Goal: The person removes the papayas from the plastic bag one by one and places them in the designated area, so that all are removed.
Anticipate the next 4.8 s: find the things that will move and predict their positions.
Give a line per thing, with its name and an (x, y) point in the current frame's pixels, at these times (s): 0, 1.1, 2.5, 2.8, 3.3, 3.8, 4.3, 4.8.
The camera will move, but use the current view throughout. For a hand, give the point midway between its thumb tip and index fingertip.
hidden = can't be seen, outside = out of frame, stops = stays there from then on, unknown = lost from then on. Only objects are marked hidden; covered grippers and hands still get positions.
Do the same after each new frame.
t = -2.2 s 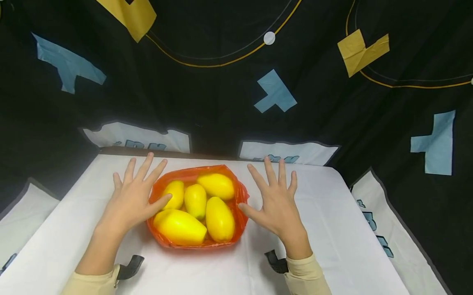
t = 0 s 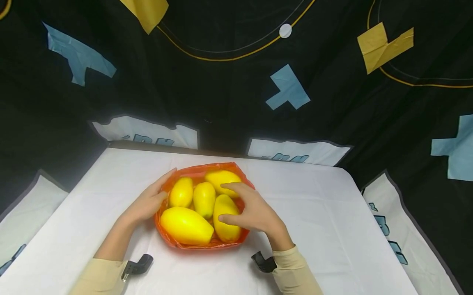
yellow papaya: (227, 218) (227, 219) (242, 197) (248, 194) (260, 188) (272, 187) (278, 188) (277, 194)
right hand: (215, 201) (212, 218) (232, 191) (238, 186) (251, 180) (262, 179) (268, 181) (267, 186)

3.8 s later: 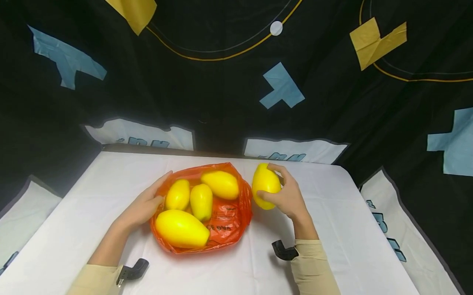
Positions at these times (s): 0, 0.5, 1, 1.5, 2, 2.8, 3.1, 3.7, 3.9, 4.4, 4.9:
yellow papaya: (267, 187) (273, 188) (273, 194) (271, 196) stops
right hand: (257, 179) (264, 181) (263, 186) (262, 189) (261, 190) (265, 182) (262, 178) (242, 173) (234, 173) (216, 176) (208, 180)

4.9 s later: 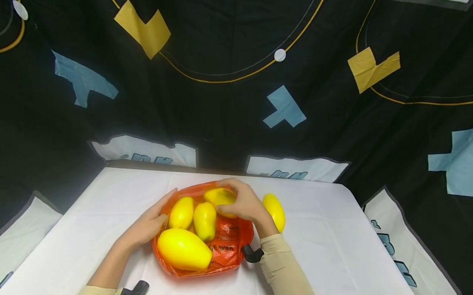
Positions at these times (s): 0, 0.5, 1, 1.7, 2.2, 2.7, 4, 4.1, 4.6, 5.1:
yellow papaya: (223, 202) (223, 202) (224, 207) (224, 209) (224, 207) (227, 204) (253, 193) (256, 193) (269, 193) (283, 195)
right hand: (211, 196) (210, 200) (212, 207) (213, 209) (214, 208) (216, 205) (243, 195) (246, 194) (260, 193) (273, 194)

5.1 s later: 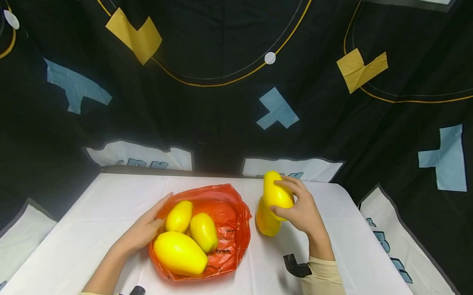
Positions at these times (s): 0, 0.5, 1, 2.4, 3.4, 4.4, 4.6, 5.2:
yellow papaya: (278, 196) (288, 199) (293, 202) (293, 213) (297, 212) stops
right hand: (267, 194) (277, 197) (282, 199) (282, 208) (287, 204) (292, 202) (293, 202) (296, 197)

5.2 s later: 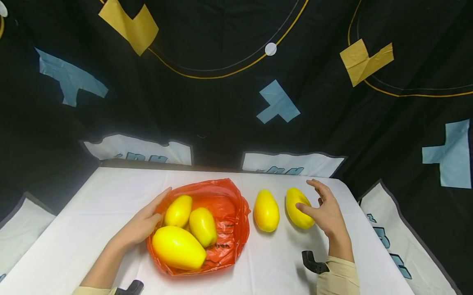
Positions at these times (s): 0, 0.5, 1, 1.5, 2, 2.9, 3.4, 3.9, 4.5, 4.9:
right hand: (296, 193) (291, 190) (278, 187) (255, 186) (240, 187) (217, 196) (207, 199) (196, 208) (192, 219) (191, 223)

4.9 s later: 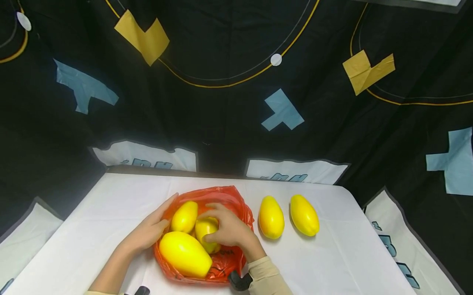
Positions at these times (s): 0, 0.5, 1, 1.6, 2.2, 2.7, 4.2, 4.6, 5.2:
small greenish-yellow papaya: (208, 234) (208, 234) (209, 234) (216, 229) (222, 222) (228, 219) (256, 206) (264, 204) (276, 202)
right hand: (197, 228) (196, 232) (197, 233) (204, 226) (210, 219) (216, 216) (244, 204) (252, 202) (264, 199)

